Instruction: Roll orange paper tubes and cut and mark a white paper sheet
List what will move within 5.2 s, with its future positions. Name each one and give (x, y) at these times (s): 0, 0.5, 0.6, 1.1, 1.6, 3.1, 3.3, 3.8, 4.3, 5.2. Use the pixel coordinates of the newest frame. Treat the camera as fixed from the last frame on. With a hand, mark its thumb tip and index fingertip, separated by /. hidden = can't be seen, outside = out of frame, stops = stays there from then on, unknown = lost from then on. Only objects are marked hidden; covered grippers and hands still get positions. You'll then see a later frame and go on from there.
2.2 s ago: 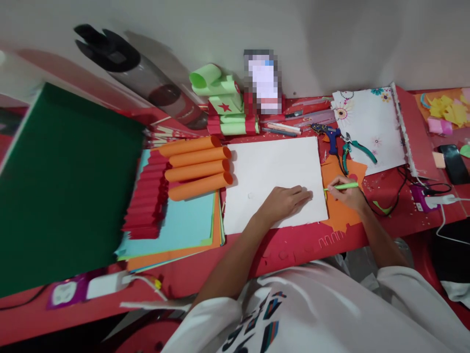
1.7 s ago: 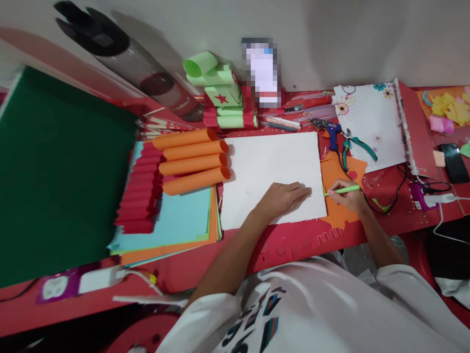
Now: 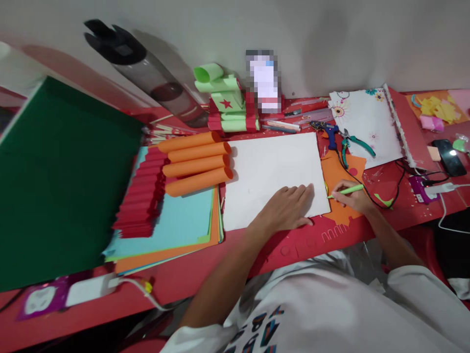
white paper sheet: (275, 179) (270, 170) stops
light green pen-style cutter: (348, 190) (342, 185) (340, 187) (340, 180) (340, 187) (340, 176) (340, 176) (340, 174) (339, 171) (338, 169)
left hand: (317, 223)/(312, 187) (310, 208)/(310, 181) stops
right hand: (330, 193)/(332, 195) (328, 195)/(330, 194) (328, 198)/(329, 196) (326, 188)/(328, 188) (328, 198)/(328, 197) (326, 181)/(327, 181) (327, 180)/(328, 180) (327, 177)/(328, 178) (328, 174)/(328, 173) (329, 172)/(326, 169)

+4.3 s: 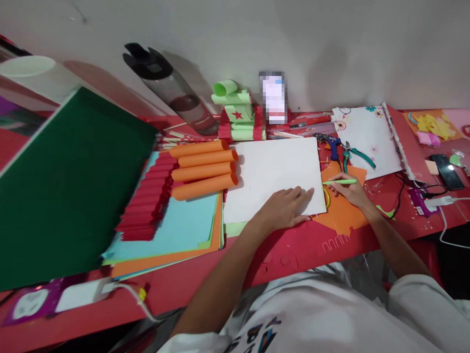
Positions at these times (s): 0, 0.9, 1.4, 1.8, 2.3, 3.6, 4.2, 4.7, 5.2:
light green pen-style cutter: (341, 181) (340, 179) (340, 174) (339, 173) (339, 174) (337, 167) (336, 163) stops
right hand: (330, 184)/(330, 183) (331, 182)/(328, 179) (329, 175)/(330, 176) (328, 174)/(330, 176) (328, 174)/(329, 175) (330, 169)/(331, 171) (329, 165)/(330, 166) (329, 162)/(329, 163) (329, 160)/(329, 161)

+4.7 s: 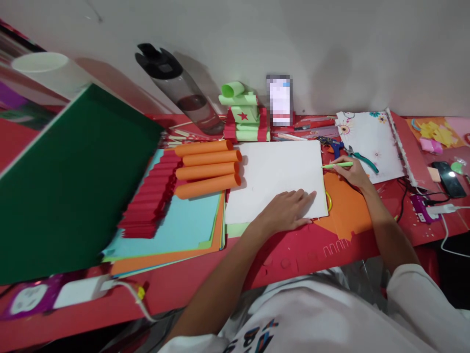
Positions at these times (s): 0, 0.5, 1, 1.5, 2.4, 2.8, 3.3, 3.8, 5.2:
light green pen-style cutter: (339, 165) (339, 164) (339, 161) (338, 162) (337, 157) (336, 155) (337, 152) (335, 150) (334, 145)
right hand: (332, 166)/(332, 167) (332, 164)/(332, 165) (333, 162)/(333, 162) (329, 163)/(332, 165) (331, 156)/(330, 157) (331, 156)/(330, 155) (331, 151)/(331, 151) (329, 151)/(329, 152) (328, 147)/(328, 146)

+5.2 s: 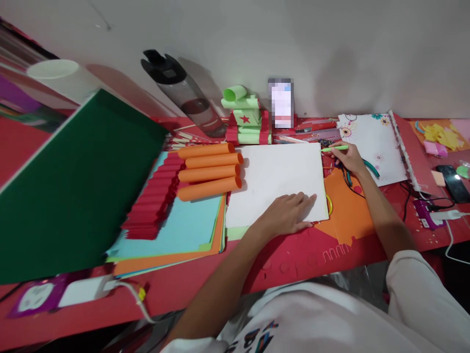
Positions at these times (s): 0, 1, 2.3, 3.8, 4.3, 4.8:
light green pen-style cutter: (336, 148) (335, 144) (337, 139) (305, 183) (300, 189) (325, 167)
left hand: (314, 224)/(314, 196) (314, 224)/(315, 196) (312, 219)/(313, 196) (299, 190)/(304, 191) (293, 191)/(296, 195) (294, 193)/(299, 184)
right hand: (329, 149)/(329, 149) (329, 146)/(328, 145) (332, 141)/(332, 140) (305, 188)/(297, 188) (296, 191)/(299, 197) (328, 174)/(334, 178)

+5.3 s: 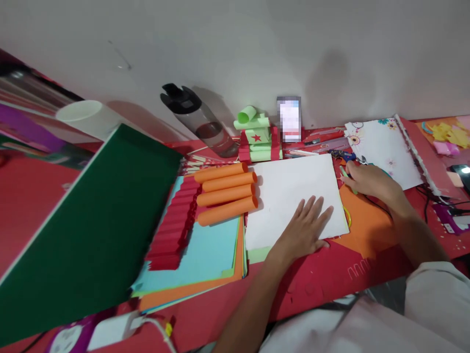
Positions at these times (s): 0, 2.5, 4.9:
white paper sheet: (295, 199) (194, 148) hidden
scissors with red and yellow handles: (348, 218) (323, 209) (321, 184)
left hand: (332, 247)/(331, 209) (275, 189)/(280, 199) unknown
right hand: (342, 179)/(347, 177) (326, 216)/(324, 202) (309, 185)/(311, 183)

